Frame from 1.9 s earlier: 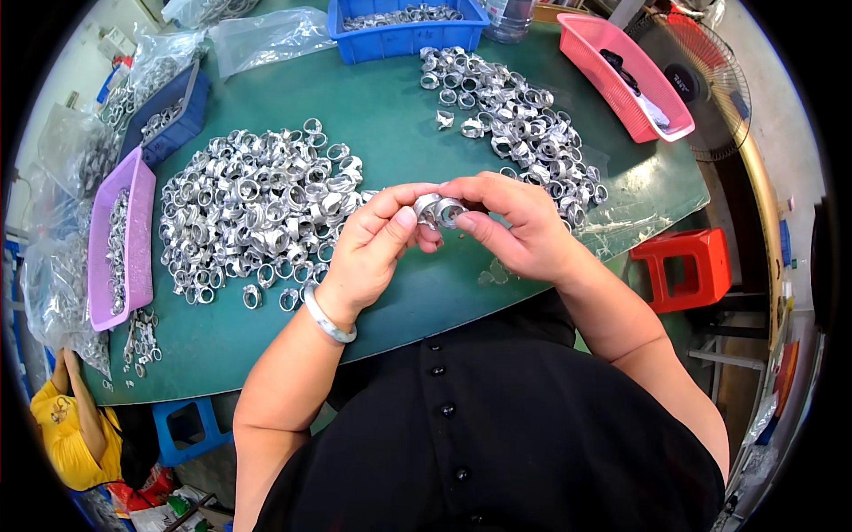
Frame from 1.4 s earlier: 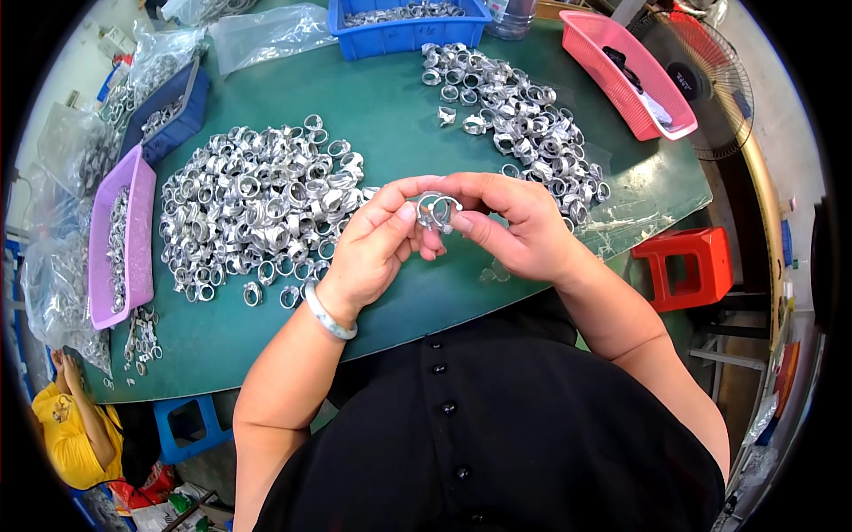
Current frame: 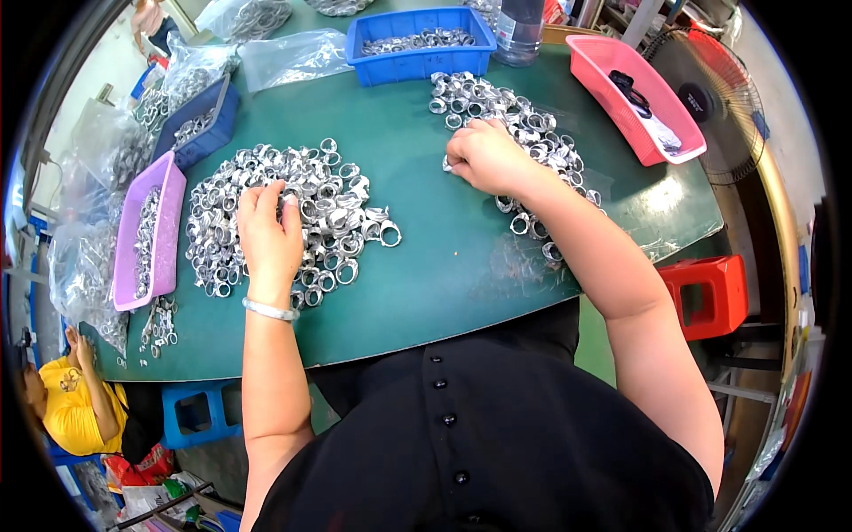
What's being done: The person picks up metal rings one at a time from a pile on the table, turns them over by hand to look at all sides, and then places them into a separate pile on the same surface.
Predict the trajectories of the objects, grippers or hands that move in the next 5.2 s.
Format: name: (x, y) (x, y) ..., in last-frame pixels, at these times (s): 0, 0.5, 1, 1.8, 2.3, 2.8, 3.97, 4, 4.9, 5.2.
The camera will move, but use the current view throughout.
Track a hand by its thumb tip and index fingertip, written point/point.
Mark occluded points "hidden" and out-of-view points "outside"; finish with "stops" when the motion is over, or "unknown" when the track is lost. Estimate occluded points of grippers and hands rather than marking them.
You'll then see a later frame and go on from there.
silver metal ring: (449, 164) (424, 223) (425, 235) (417, 244) (401, 236) (394, 234) hidden hidden hidden hidden
silver metal ring: hidden (470, 171) (470, 171) (470, 171) (470, 171) (470, 171) (459, 193) (459, 194) (433, 208) (420, 210)
left hand: (289, 198)/(278, 181) (426, 243)/(417, 203) (436, 254)/(427, 215) (415, 263)/(423, 219) (384, 244)/(411, 210) (375, 240)/(403, 205) (421, 227)/(403, 179) (434, 230)/(416, 179) (418, 225)/(420, 193) (399, 219)/(417, 192)
right hand: (455, 169)/(453, 161) (431, 240)/(426, 206) (446, 245)/(439, 219) (486, 187)/(476, 174) (486, 184)/(475, 176) (487, 183)/(477, 180) (458, 208)/(450, 168) (457, 210)/(448, 166) (484, 192)/(476, 173) (490, 190)/(478, 176)

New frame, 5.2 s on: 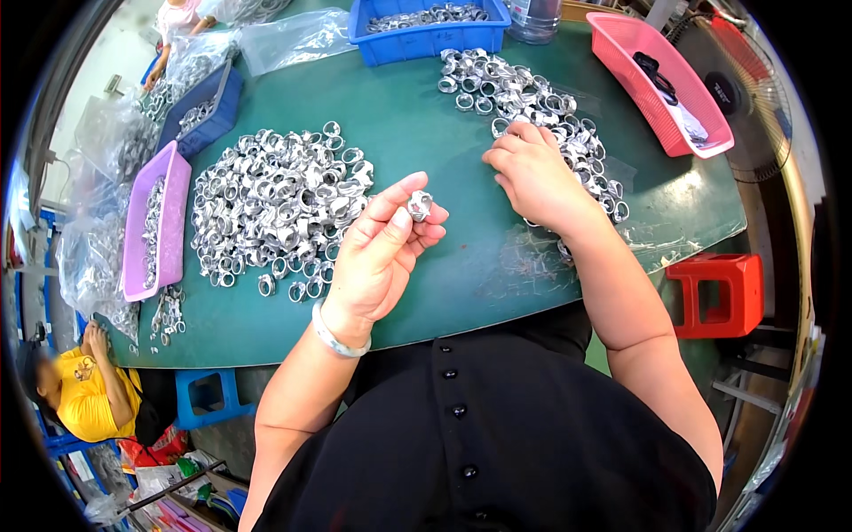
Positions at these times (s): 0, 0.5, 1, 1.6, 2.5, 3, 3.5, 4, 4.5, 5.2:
silver metal ring: hidden hidden hidden hidden (480, 161) (456, 193) (446, 208) (445, 206) (437, 212) (443, 228)
left hand: (401, 210)/(422, 180) (388, 205)/(430, 195) (389, 205)/(428, 198) (384, 203)/(422, 203) (261, 182)/(291, 162) (444, 201)/(451, 197) (453, 225)/(438, 185) (447, 223)/(437, 188) (423, 219)/(443, 185) (438, 246)/(444, 201)
right hand: (504, 176)/(492, 160) (506, 168)/(493, 159) (504, 168)/(491, 159) (497, 163)/(477, 155) (487, 166)/(469, 135) (472, 201)/(448, 159) (467, 215)/(448, 166) (468, 215)/(447, 169) (498, 173)/(492, 147) (507, 170)/(490, 149)

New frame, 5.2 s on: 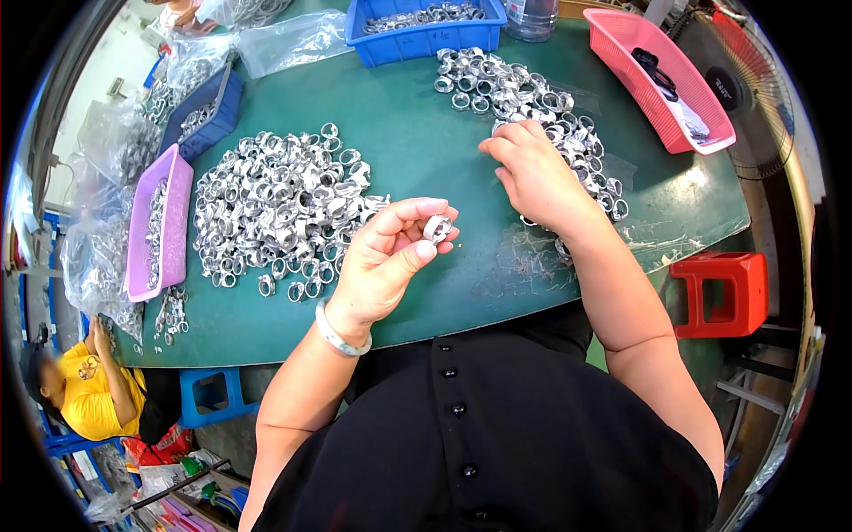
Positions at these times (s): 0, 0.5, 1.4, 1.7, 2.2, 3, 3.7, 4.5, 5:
silver metal ring: hidden hidden hidden hidden (480, 180) (452, 208) (446, 207) (442, 219) (434, 220)
left hand: (431, 246)/(438, 202) (430, 256)/(434, 206) (440, 254)/(426, 183) (421, 233)/(403, 175) (334, 189)/(319, 161) (456, 231)/(445, 185) (446, 229)/(436, 189) (444, 237)/(417, 190) (435, 236)/(388, 181)
right hand: (504, 169)/(485, 148) (512, 168)/(484, 149) (508, 169)/(483, 152) (508, 168)/(484, 151) (491, 186)/(473, 162) (467, 220)/(457, 191) (468, 213)/(451, 183) (487, 196)/(471, 174) (491, 193)/(476, 177)

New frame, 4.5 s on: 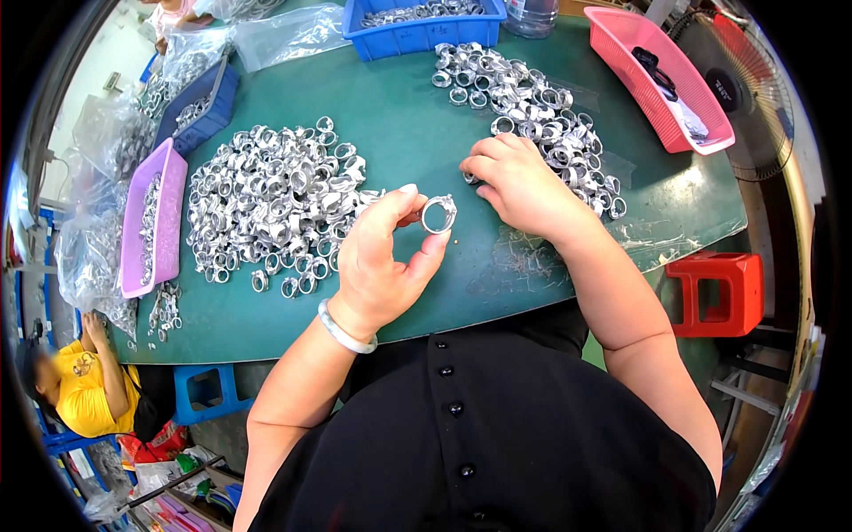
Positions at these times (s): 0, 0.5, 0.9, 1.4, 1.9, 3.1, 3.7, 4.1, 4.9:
silver metal ring: (438, 214) (430, 215) (395, 195) hidden hidden hidden hidden hidden hidden
silver metal ring: (471, 176) (474, 180) (470, 176) (457, 176) (448, 196) (443, 213) (437, 213) (287, 168) hidden
silver metal ring: hidden hidden hidden hidden hidden hidden hidden (491, 169) (443, 199)
left hand: (440, 232)/(413, 185) (431, 231)/(384, 175) (394, 208)/(359, 163) (358, 191)/(342, 161) (443, 217)/(435, 186) (446, 224)/(441, 213) (441, 229)/(428, 202) (304, 172)/(281, 157) (433, 219)/(430, 191)
right hand: (484, 192)/(468, 169) (488, 189)/(473, 172) (479, 186)/(469, 166) (463, 194)/(454, 164) (456, 209)/(445, 169) (459, 216)/(436, 174) (501, 170)/(487, 141) (485, 177)/(474, 145) (458, 212)/(431, 167)

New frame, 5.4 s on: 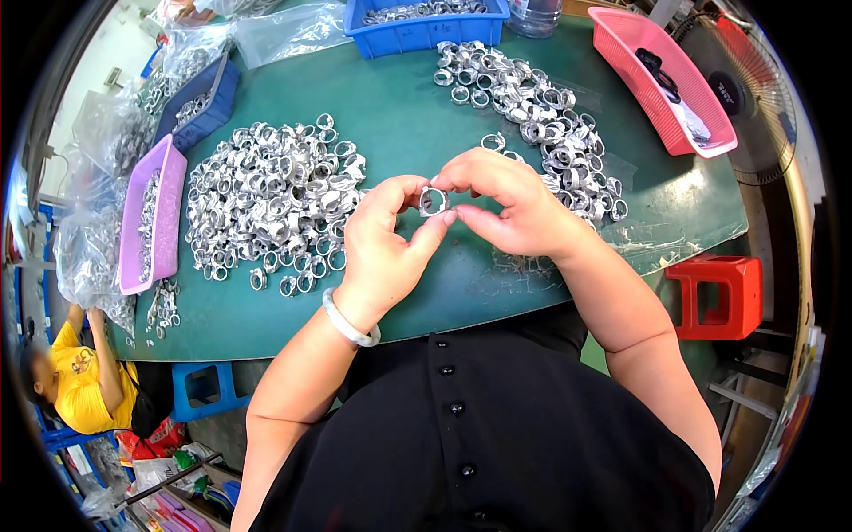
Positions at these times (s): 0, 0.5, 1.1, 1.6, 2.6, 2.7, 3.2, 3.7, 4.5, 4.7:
silver metal ring: (431, 201) (432, 205) (424, 206) (427, 214) (289, 164) (297, 162) hidden hidden hidden hidden
silver metal ring: (493, 142) (493, 142) (493, 142) (490, 144) (487, 146) (483, 158) (465, 167) (444, 204) (433, 202) (434, 200)
left hand: (449, 216)/(432, 190) (447, 223)/(426, 191) (431, 223)/(421, 186) (430, 232)/(422, 186) (296, 175)/(276, 150) (304, 180)/(281, 152) (391, 207)/(379, 173) (456, 222)/(439, 203) (439, 220)/(427, 183) (432, 217)/(422, 181)
right hand: (461, 210)/(442, 187) (456, 213)/(442, 191) (455, 216)/(442, 187) (452, 215)/(452, 201) (500, 157)/(487, 130) (497, 162)/(486, 137) (475, 181)/(465, 156) (457, 210)/(445, 187) stops

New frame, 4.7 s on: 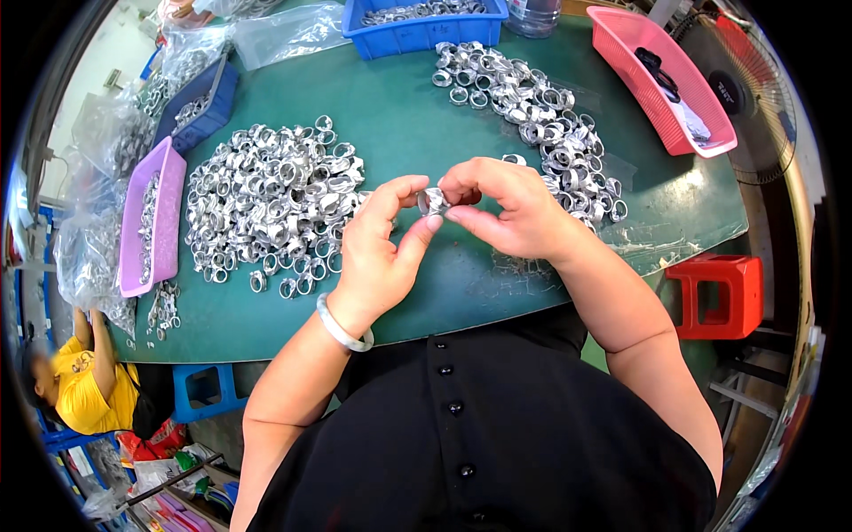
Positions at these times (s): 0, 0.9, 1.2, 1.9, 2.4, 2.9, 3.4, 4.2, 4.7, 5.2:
silver metal ring: (433, 202) (418, 209) (339, 162) hidden hidden hidden hidden hidden hidden hidden
silver metal ring: (514, 162) (497, 180) (493, 185) (455, 196) (448, 213) (443, 217) (421, 202) (396, 198) stops
silver metal ring: hidden hidden hidden hidden hidden hidden hidden (512, 201) (509, 191) (501, 184)
left hand: (431, 219)/(421, 183) (398, 211)/(432, 197) (343, 179)/(333, 156) (422, 225)/(418, 190) (444, 235)/(450, 200) (446, 234)/(441, 203) (413, 210)/(413, 190) (371, 194)/(402, 201) (368, 194)/(393, 201) (367, 190)/(392, 206)
right hand: (452, 214)/(446, 187) (499, 174)/(495, 156) (486, 193)/(469, 157) (462, 210)/(430, 159) (457, 220)/(426, 157) (458, 226)/(425, 155) (488, 179)/(481, 161) (505, 217)/(500, 180) (505, 198)/(498, 183) (492, 192)/(496, 182)

